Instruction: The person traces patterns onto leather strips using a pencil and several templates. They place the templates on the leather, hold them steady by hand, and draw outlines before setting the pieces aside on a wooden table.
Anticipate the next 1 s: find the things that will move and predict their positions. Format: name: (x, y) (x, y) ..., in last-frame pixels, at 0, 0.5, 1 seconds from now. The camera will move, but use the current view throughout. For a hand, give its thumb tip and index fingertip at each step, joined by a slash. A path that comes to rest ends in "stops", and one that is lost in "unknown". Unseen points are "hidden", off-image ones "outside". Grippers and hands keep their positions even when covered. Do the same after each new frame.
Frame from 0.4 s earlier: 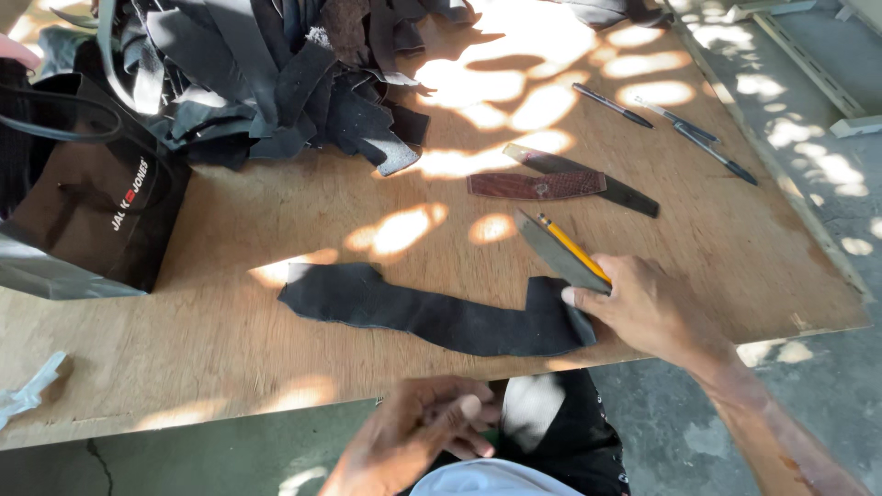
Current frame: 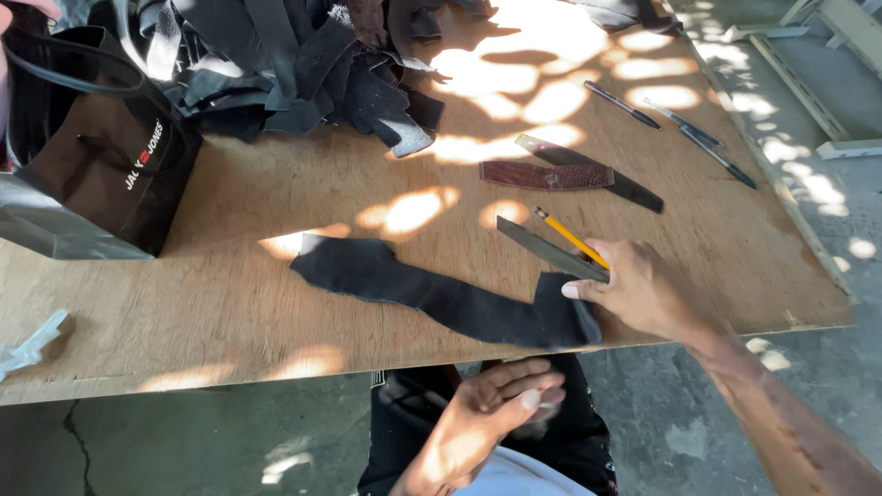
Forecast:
black leather strip: (444, 299) (486, 322) (486, 326)
yellow pencil: (572, 238) (628, 247) (621, 189)
dark gray tapered template: (550, 251) (594, 265) (584, 188)
left hand: (533, 390)/(542, 371) (581, 384)/(594, 366) (553, 356)/(561, 310)
right hand: (563, 292)/(583, 263) (628, 322)/(634, 275) (606, 241)/(631, 245)

